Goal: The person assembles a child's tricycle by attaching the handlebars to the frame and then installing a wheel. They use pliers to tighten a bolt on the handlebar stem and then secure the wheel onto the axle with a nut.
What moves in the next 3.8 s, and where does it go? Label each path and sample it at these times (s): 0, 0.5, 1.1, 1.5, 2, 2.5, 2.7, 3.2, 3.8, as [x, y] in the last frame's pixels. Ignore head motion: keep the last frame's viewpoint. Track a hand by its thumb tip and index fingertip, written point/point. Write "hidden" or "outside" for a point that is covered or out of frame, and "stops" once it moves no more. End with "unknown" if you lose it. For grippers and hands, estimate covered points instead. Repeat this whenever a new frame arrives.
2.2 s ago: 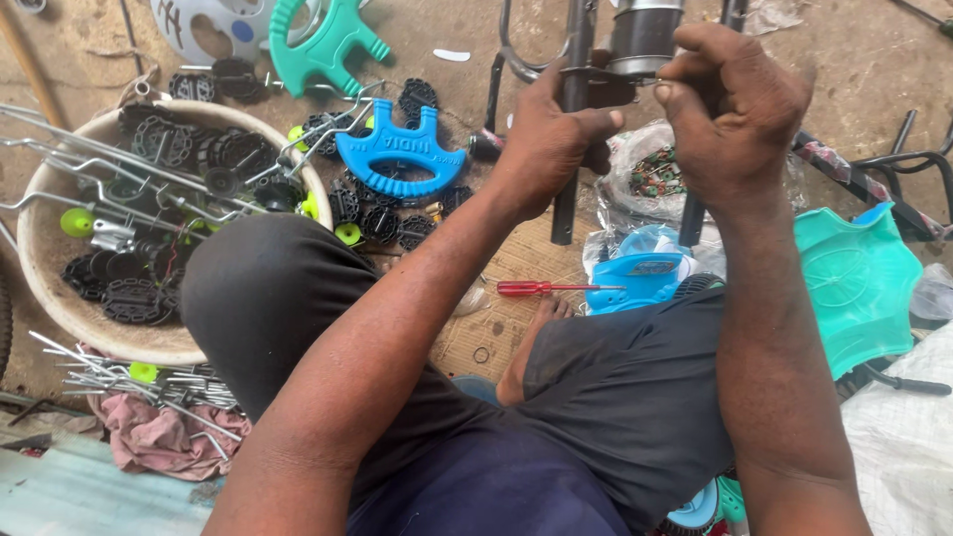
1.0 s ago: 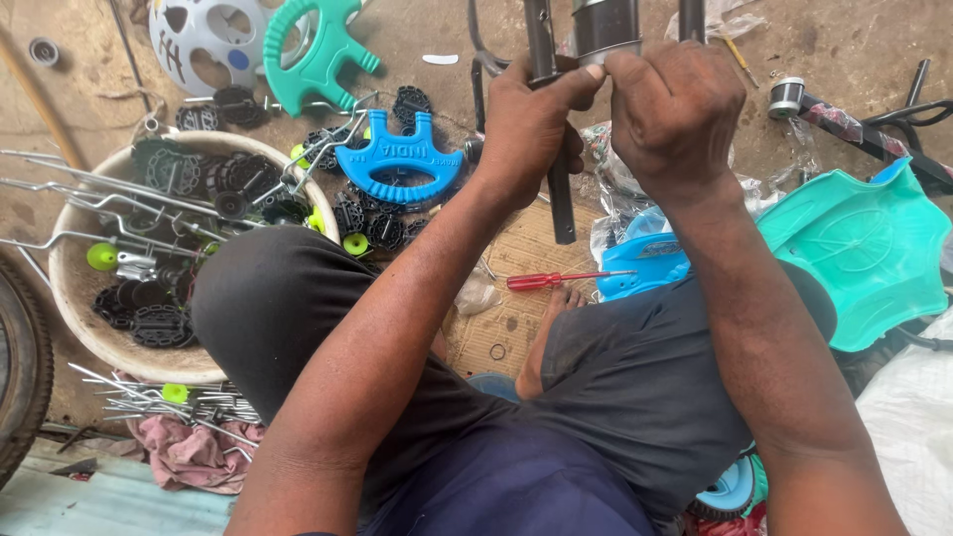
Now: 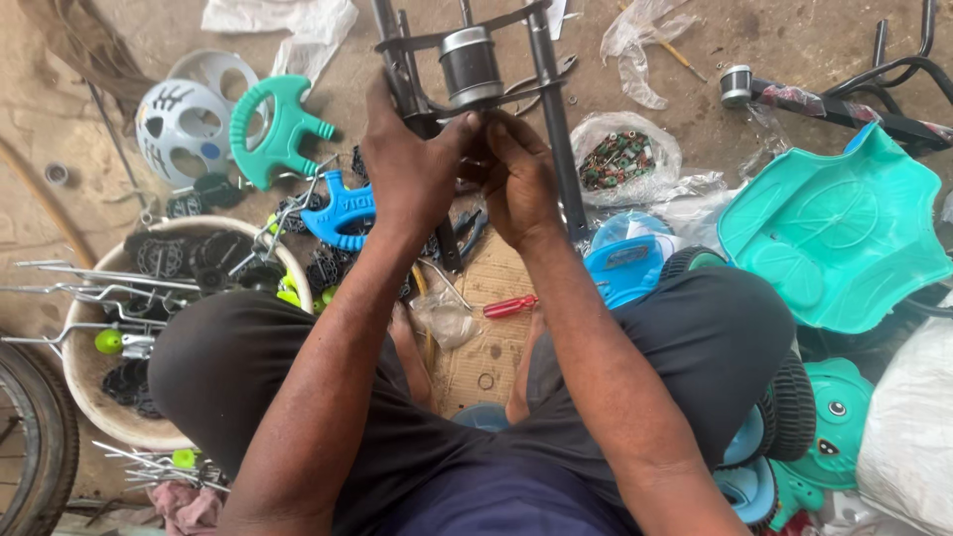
black tricycle frame with handlebar fork: [471, 67] [466, 67] [468, 64] [475, 75] [470, 80] [475, 57] [480, 64] [480, 85] [484, 79]
metal pliers: [536, 92] [536, 92] [536, 92] [536, 92] [549, 81] [555, 134] [561, 184] [543, 190] [536, 173]
left hand: [468, 117]/[400, 71] [466, 113]/[409, 91] [468, 111]/[413, 106] [470, 130]/[414, 123] [477, 130]/[386, 70] [458, 107]/[432, 91] [474, 104]/[431, 92] [486, 124]/[435, 100] [484, 128]/[428, 108]
right hand: [502, 126]/[485, 114] [498, 119]/[488, 109] [497, 158]/[494, 156] [541, 118]/[540, 125] [541, 119]/[545, 120] [556, 149]/[557, 141] [526, 216]/[520, 206] [489, 221]/[482, 206] [492, 212]/[485, 189]

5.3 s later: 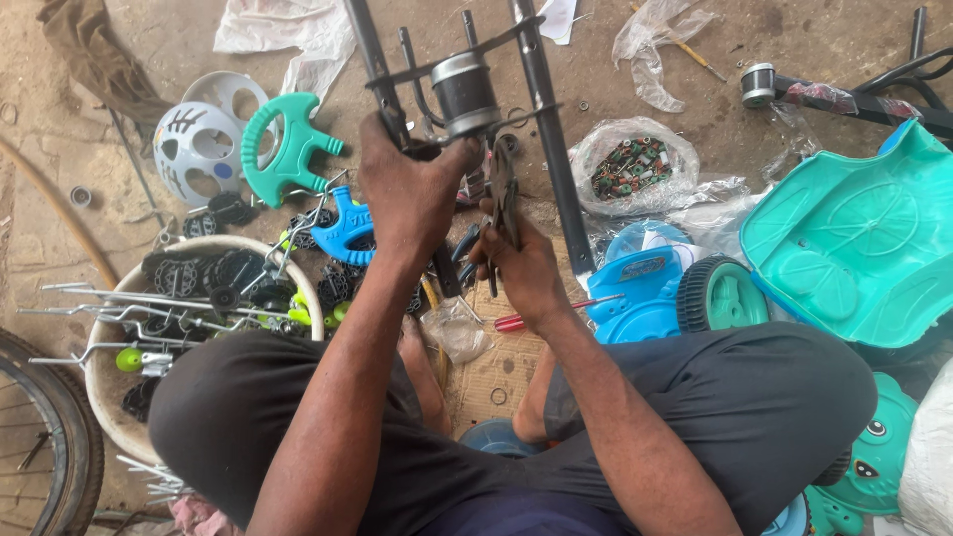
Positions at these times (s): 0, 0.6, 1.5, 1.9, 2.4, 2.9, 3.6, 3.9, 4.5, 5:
black tricycle frame with handlebar fork: [465, 94] [473, 127] [476, 133] [477, 133] [477, 134] [475, 134] [473, 125] stops
metal pliers: [502, 197] [499, 212] [499, 219] [502, 226] [506, 226] [511, 223] [499, 213] [501, 211] [489, 242] [502, 210]
left hand: [464, 146]/[411, 129] [474, 172]/[415, 153] [480, 174]/[413, 151] [480, 177]/[414, 149] [483, 177]/[422, 162] [482, 173]/[418, 156] stops
right hand: [483, 231]/[478, 207] [486, 248]/[471, 246] [483, 260]/[481, 226] [489, 265]/[481, 236] [490, 267]/[490, 237] [491, 263]/[492, 229] [483, 249]/[477, 240] [483, 247]/[480, 233] [477, 253]/[492, 224] [476, 244]/[476, 244]

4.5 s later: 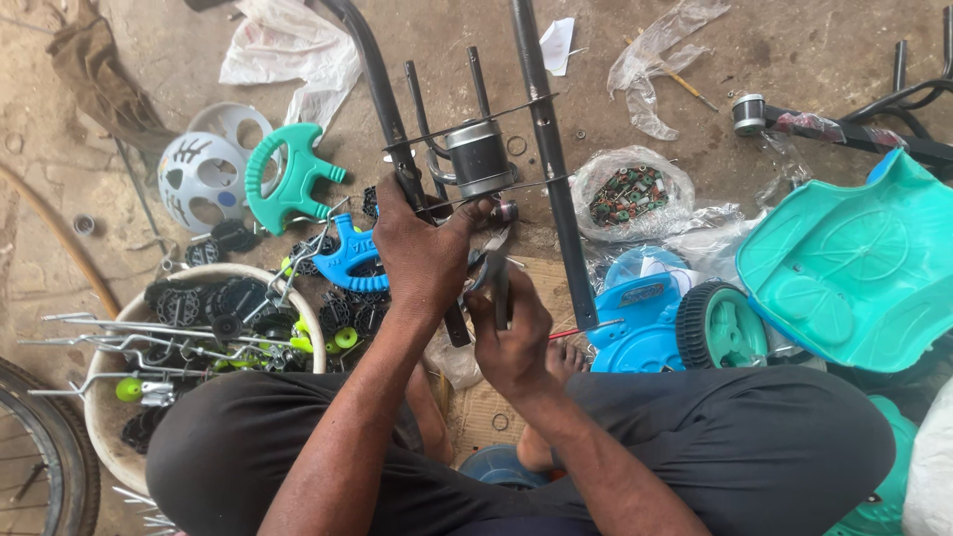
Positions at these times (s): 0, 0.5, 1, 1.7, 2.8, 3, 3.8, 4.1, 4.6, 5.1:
metal pliers: [493, 277] [505, 240] [506, 242] [488, 269] [494, 255] [495, 252] [493, 252] [497, 249] stops
right hand: [481, 286]/[495, 257] [479, 275]/[479, 273] [484, 271]/[486, 239] [487, 282]/[456, 282] [486, 278]/[473, 253] [485, 278]/[472, 250] [479, 285]/[467, 255] [478, 283]/[469, 249] stops

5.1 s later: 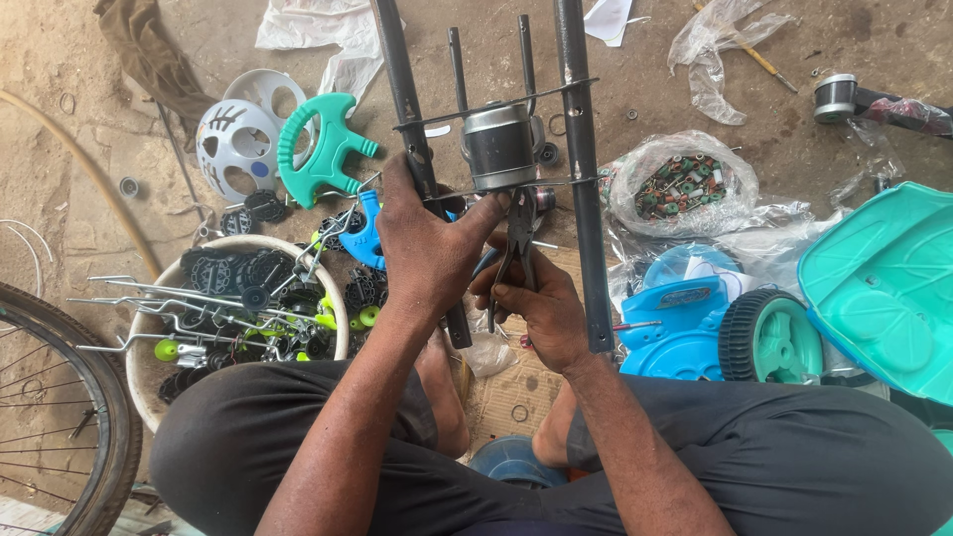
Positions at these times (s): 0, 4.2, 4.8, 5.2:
black tricycle frame with handlebar fork: [499, 147] [553, 166] [420, 77] [422, 77]
metal pliers: [520, 241] [367, 228] [310, 271] [290, 286]
left hand: [498, 201]/[435, 171] [436, 71]/[419, 86] [441, 102]/[373, 80] [444, 107]/[376, 84]
right hand: [493, 285]/[490, 240] [480, 204]/[472, 184] [471, 226]/[452, 203] [477, 221]/[443, 215]

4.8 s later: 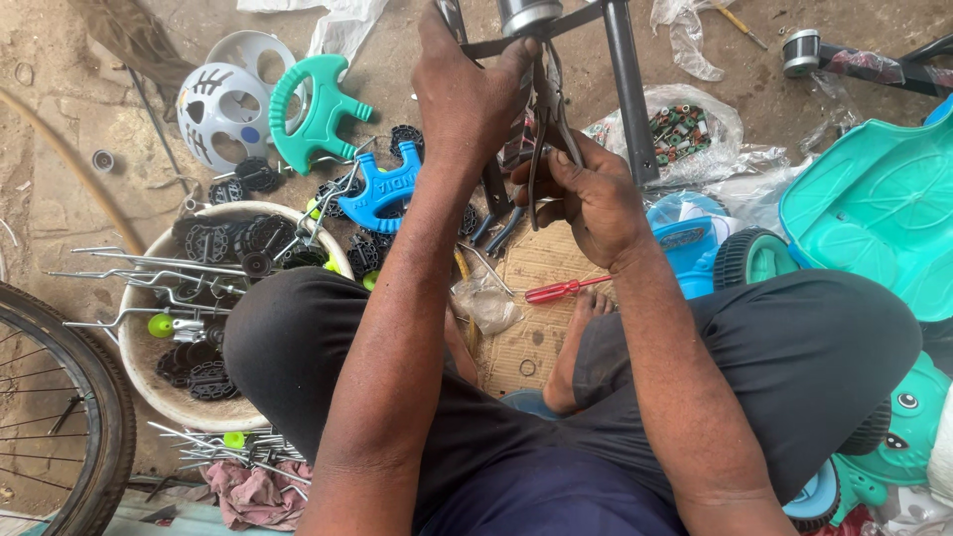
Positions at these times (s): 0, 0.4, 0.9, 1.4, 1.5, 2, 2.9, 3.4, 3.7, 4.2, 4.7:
black tricycle frame with handlebar fork: [529, 12] [532, 12] outside outside outside [514, 95] [479, 126] [513, 179] [487, 163] [476, 182] [476, 182]
metal pliers: [549, 112] [546, 118] [512, 194] [523, 257] stops
left hand: [525, 45]/[462, 25] [525, 51]/[460, 31] [493, 76]/[469, 72] [521, 20]/[508, 8] outside [504, 54]/[485, 50] [596, 185]/[602, 172] [489, 116]/[498, 137] [465, 111]/[464, 121] [655, 101]/[657, 80] [640, 229]/[638, 183]
right hand: [557, 151]/[530, 137] [564, 145]/[524, 146] [516, 213]/[511, 219] [741, 74]/[734, 63] [752, 82]/[753, 69] [616, 133]/[618, 121] [563, 161]/[566, 147] [612, 119]/[560, 138] [577, 94]/[527, 127] [750, 29]/[726, 41] [725, 188]/[743, 169]

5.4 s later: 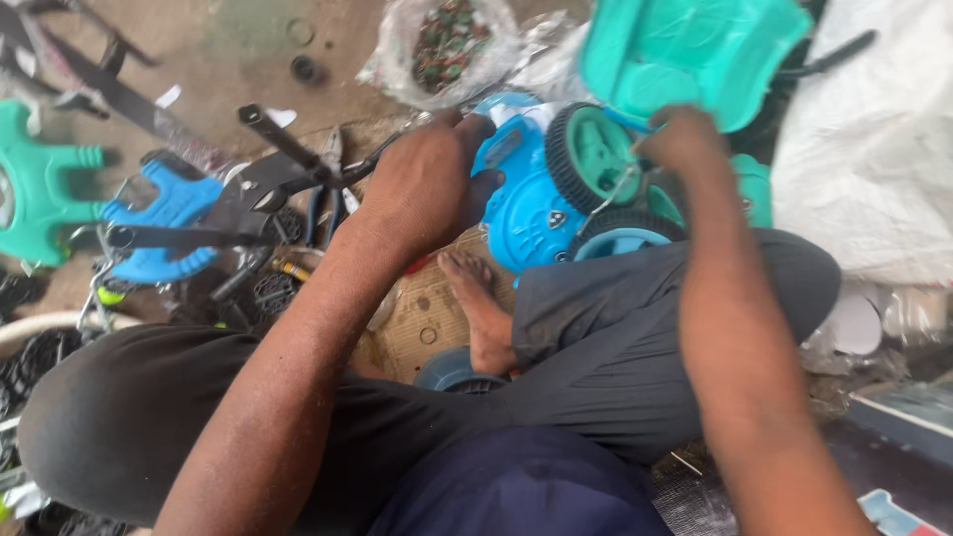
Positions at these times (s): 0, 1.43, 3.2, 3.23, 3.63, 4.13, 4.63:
light blue wheel with black tire and crank axle: [625, 244] [761, 208] [188, 154] [53, 155] outside outside outside
left hand: [495, 181]/[486, 132] [761, 101]/[759, 85] [181, 28]/outside [61, 41]/outside outside outside outside
right hand: [644, 146]/[663, 130] [719, 182]/[748, 124] outside outside outside [148, 309]/[141, 296] [208, 313]/[198, 307]

